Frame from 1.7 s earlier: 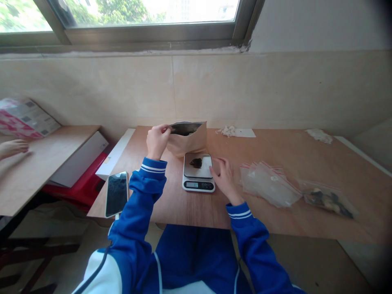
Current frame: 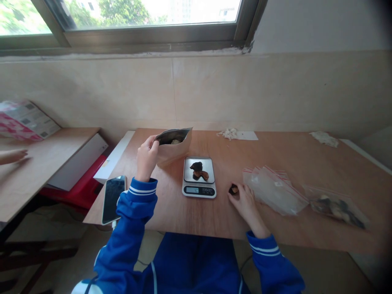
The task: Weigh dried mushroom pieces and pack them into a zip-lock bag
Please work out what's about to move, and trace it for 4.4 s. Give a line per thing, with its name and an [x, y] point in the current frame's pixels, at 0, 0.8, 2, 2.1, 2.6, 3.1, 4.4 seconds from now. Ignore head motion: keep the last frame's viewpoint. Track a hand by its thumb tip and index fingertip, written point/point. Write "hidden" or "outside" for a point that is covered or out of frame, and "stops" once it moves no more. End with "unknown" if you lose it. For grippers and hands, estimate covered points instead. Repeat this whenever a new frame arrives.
kraft paper pouch: [173, 147] [189, 156] [178, 162] [178, 161] [180, 160] [152, 152] [154, 147]
small black and tan dried mushroom piece: [233, 189] [208, 167] stops
long tan dried mushroom piece: hidden hidden hidden hidden hidden [206, 200] [189, 176]
left hand: [156, 141]/[162, 137] [176, 159]/[178, 154] [173, 173]/[173, 166] [172, 171]/[172, 164] [164, 163]/[163, 158] [129, 148]/[122, 145] [136, 138]/[139, 139]
right hand: [230, 192]/[230, 183] [217, 167]/[211, 161] unknown

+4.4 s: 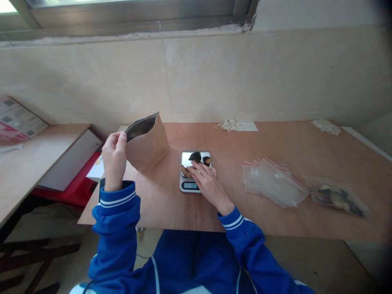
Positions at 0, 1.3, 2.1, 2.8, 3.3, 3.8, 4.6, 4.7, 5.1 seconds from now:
small black and tan dried mushroom piece: [206, 160] [206, 160] [208, 160] [226, 167] stops
left hand: [124, 134]/[128, 135] [126, 140]/[131, 134] [128, 150]/[133, 141] [126, 150]/[131, 142] [126, 151]/[132, 143] [127, 152]/[133, 144] [137, 156]/[127, 150] [161, 164]/[158, 157] [190, 177]/[188, 167]
right hand: [195, 175]/[188, 168] [213, 175]/[208, 168] [210, 161]/[208, 159] [204, 172]/[198, 163] [209, 174]/[206, 165] [235, 195]/[228, 192] [227, 192]/[220, 187] [221, 187]/[213, 180] [198, 174]/[188, 165]

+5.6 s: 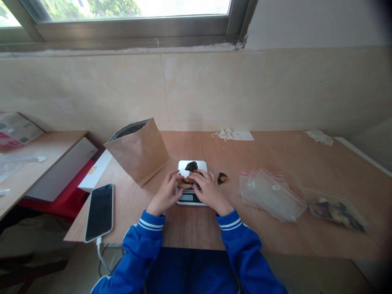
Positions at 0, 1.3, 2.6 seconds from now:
kraft paper pouch: [138, 151] [154, 167] [159, 180]
left hand: [181, 189]/[184, 179] [142, 168]/[142, 162] [148, 190]/[149, 185]
right hand: [196, 184]/[187, 178] [176, 202]/[164, 185] [150, 182]/[148, 181]

